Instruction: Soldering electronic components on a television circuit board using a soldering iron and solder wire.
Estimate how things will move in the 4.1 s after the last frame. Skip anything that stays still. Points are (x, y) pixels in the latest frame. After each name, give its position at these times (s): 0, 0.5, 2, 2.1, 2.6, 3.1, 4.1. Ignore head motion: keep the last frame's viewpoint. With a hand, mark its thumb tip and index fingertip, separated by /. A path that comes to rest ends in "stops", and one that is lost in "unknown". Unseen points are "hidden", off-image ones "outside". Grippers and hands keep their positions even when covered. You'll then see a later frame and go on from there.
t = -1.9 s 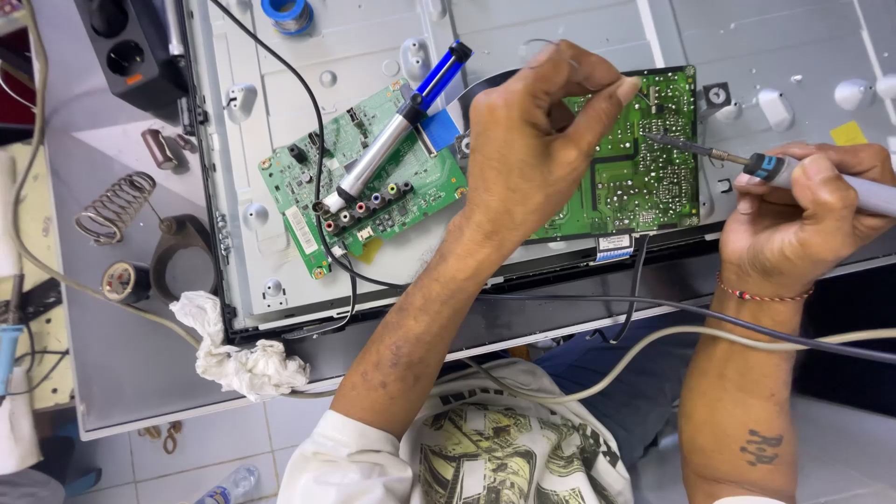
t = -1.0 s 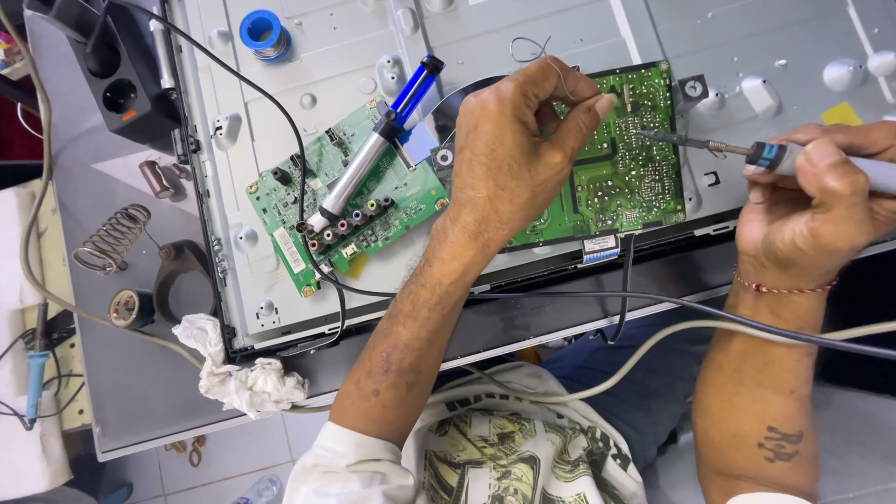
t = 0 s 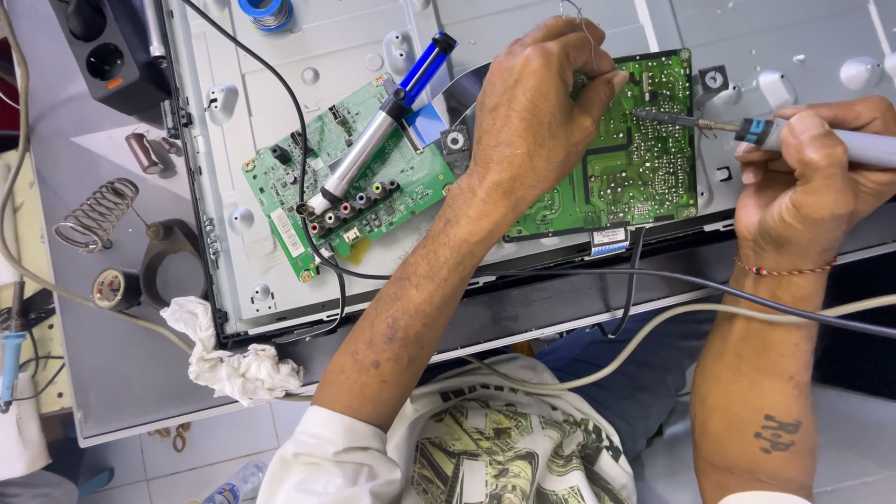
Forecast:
left hand: (624, 77)/(609, 80) (615, 82)/(602, 89) (612, 79)/(594, 92) (613, 78)/(600, 88) (615, 84)/(595, 98) stops

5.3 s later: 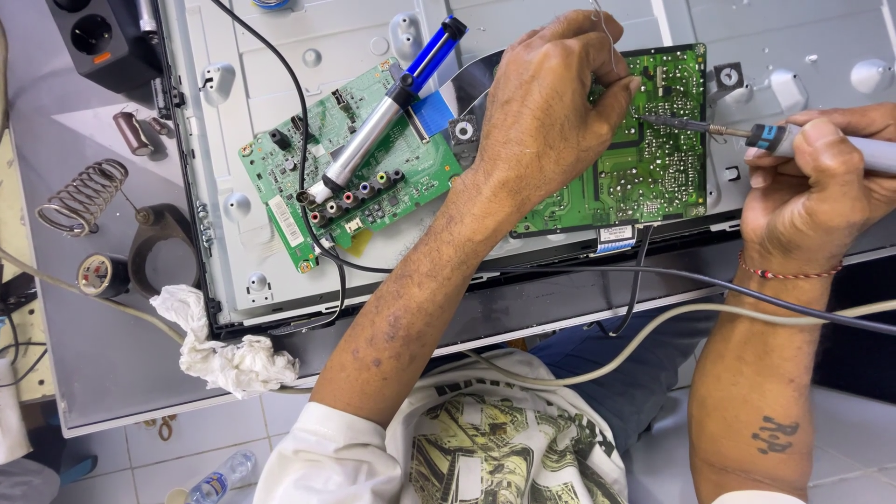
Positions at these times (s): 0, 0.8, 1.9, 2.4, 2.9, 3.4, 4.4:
grey soldering iron: (776, 140) (776, 139) (778, 140) (776, 142) (795, 142) (811, 132) (798, 127)
piece of solder wire: (609, 31) (608, 32) (611, 31) (610, 34) (606, 24) outside (607, 3)
left hand: (631, 84)/(615, 99) (633, 87)/(615, 100) (632, 91)/(618, 103) (634, 92)/(619, 105) (641, 72)/(624, 84) (687, 29)/(671, 38) (643, 28)/(616, 52)
right hand: (808, 133)/(805, 134) (809, 131)/(809, 134) (811, 136)/(814, 135) (809, 134)/(810, 137) (836, 139)/(824, 142) (848, 129)/(842, 135) (840, 123)/(825, 122)

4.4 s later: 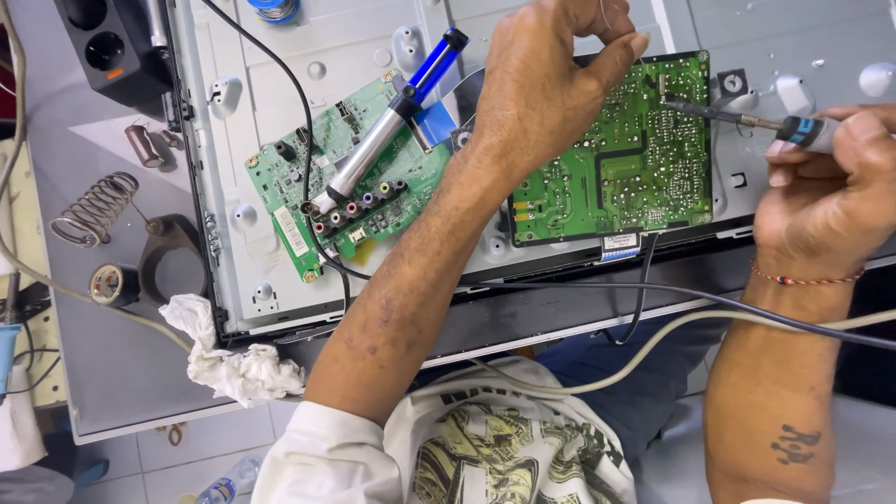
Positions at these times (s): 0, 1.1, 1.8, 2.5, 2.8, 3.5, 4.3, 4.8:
grey soldering iron: (804, 133) (820, 148) (811, 153) (805, 156) (805, 155) (798, 154) (790, 154) (790, 153)
piece of solder wire: (605, 14) (607, 23) (616, 30) (623, 39) (625, 39) (636, 43) stops
left hand: (642, 39)/(615, 63) (647, 56)/(630, 66) (642, 60)/(632, 72) (641, 80)/(626, 90) (651, 78)/(632, 90) (654, 97)/(634, 103) (649, 99)/(630, 107) (653, 96)/(627, 110)
right hand: (847, 129)/(831, 129) (863, 147)/(851, 149) (852, 153)/(834, 151) (844, 156)/(827, 154) (844, 156)/(830, 153) (835, 150)/(835, 153) (826, 149)/(818, 150) (822, 150)/(822, 149)

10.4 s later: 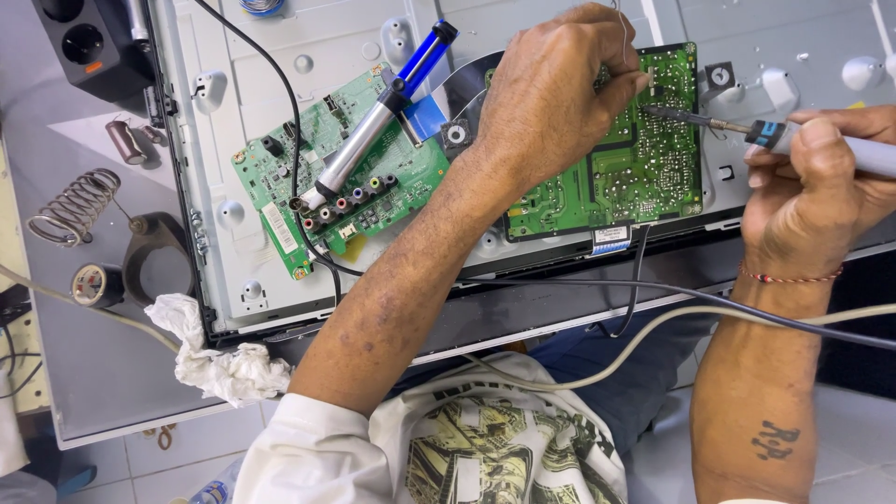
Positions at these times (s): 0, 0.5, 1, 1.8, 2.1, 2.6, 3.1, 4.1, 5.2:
grey soldering iron: (774, 136) (776, 135) (776, 136) (803, 136) (801, 137) (797, 137) (791, 148) (765, 169) (763, 172)
piece of solder wire: (623, 31) (625, 30) (624, 31) outside outside outside (612, 9) (631, 38) (558, 98)
left hand: (647, 79)/(617, 94) (647, 77)/(621, 91) (645, 79)/(621, 94) (655, 36)/(639, 48) (651, 48)/(634, 57) (648, 57)/(634, 63) (653, 53)/(639, 58) (662, 99)/(638, 114) (594, 155)/(586, 148)
right hand: (807, 129)/(808, 134) (810, 127)/(808, 133) (810, 130)/(808, 132) (841, 134)/(837, 136) (834, 133)/(832, 143) (827, 135)/(827, 144) (829, 145)/(823, 143) (795, 167)/(784, 151) (795, 172)/(787, 157)

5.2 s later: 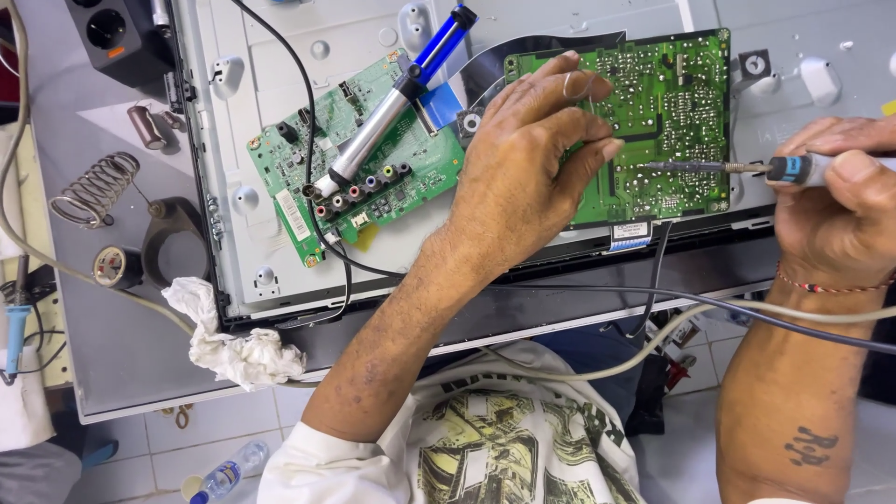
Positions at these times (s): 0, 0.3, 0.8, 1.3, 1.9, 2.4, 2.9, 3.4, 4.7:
grey soldering iron: (797, 169) (784, 173) (784, 179) (778, 179) (772, 185) (777, 183) stops
piece of solder wire: (580, 87) (579, 98) (586, 112) (588, 110) (586, 106) (590, 106) (592, 107) (592, 105) (604, 101)
left hand: (616, 148)/(608, 140) (622, 155)/(611, 146) (630, 159)/(617, 151) (631, 155)/(620, 147) (629, 155)/(614, 148) (630, 155)/(618, 147) (633, 154)/(619, 147) (630, 154)/(620, 146) (640, 153)/(627, 145)
right hand: (832, 169)/(824, 154) (821, 177)/(809, 157) (819, 180)/(808, 163) (808, 176)/(800, 163) (800, 181)/(801, 170) (803, 179)/(803, 168) (804, 181)/(805, 170) (804, 179)/(801, 168) (811, 179)/(817, 169)

